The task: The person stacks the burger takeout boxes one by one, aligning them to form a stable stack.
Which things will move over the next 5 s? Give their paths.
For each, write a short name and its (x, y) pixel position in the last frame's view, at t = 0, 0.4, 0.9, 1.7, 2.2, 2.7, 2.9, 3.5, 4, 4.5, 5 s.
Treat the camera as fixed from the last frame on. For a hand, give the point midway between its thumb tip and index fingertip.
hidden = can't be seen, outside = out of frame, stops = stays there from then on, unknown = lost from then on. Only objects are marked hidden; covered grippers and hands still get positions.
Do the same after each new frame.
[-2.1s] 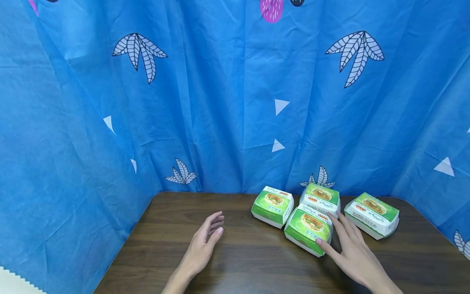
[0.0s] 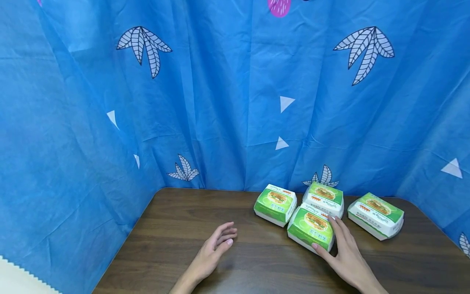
green and white burger box: (311, 229) (312, 229) (312, 229) (307, 227) (302, 230) (298, 231) (297, 231) (292, 235) (288, 238) (282, 241) (280, 245)
right hand: (323, 232) (323, 231) (324, 231) (319, 231) (314, 233) (310, 235) (309, 236) (304, 239) (299, 242) (294, 246) (289, 248)

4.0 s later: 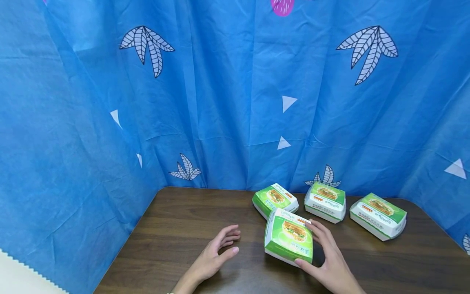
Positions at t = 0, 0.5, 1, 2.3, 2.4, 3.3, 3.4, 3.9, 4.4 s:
green and white burger box: (289, 238) (284, 241) (281, 244) (275, 249) (275, 249) (273, 251) stops
right hand: (301, 242) (295, 246) (291, 247) (284, 252) (283, 252) (281, 253) stops

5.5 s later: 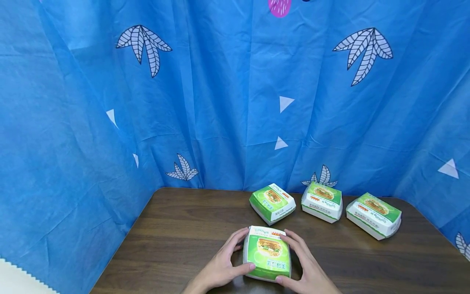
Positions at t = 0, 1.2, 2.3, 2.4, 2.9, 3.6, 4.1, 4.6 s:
right hand: (277, 255) (290, 240) (298, 233) (299, 232) (297, 227) (294, 221) (291, 219) (287, 216)

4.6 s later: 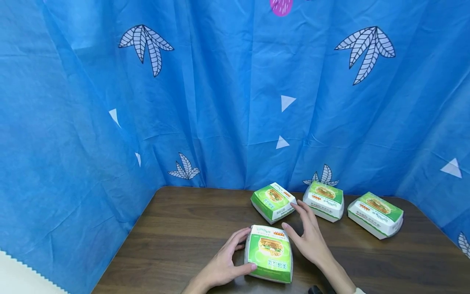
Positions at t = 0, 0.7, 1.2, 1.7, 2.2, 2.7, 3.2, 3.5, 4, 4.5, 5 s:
right hand: (288, 215) (287, 213) (285, 211) (283, 208) (278, 207) (277, 206) (276, 208) (278, 208) stops

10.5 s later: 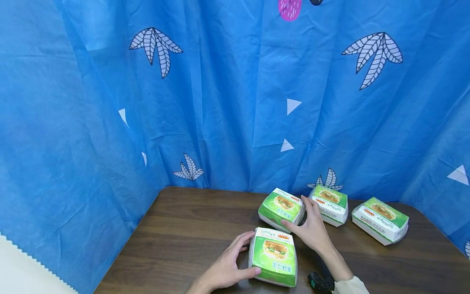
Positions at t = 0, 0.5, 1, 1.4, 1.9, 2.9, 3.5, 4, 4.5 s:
green and white burger box: (282, 210) (281, 209) (281, 207) (280, 207) (278, 207) (276, 212) (276, 219) (278, 224) (279, 229)
right hand: (293, 209) (293, 208) (294, 207) (293, 206) (292, 206) (291, 213) (291, 219) (293, 225) (294, 231)

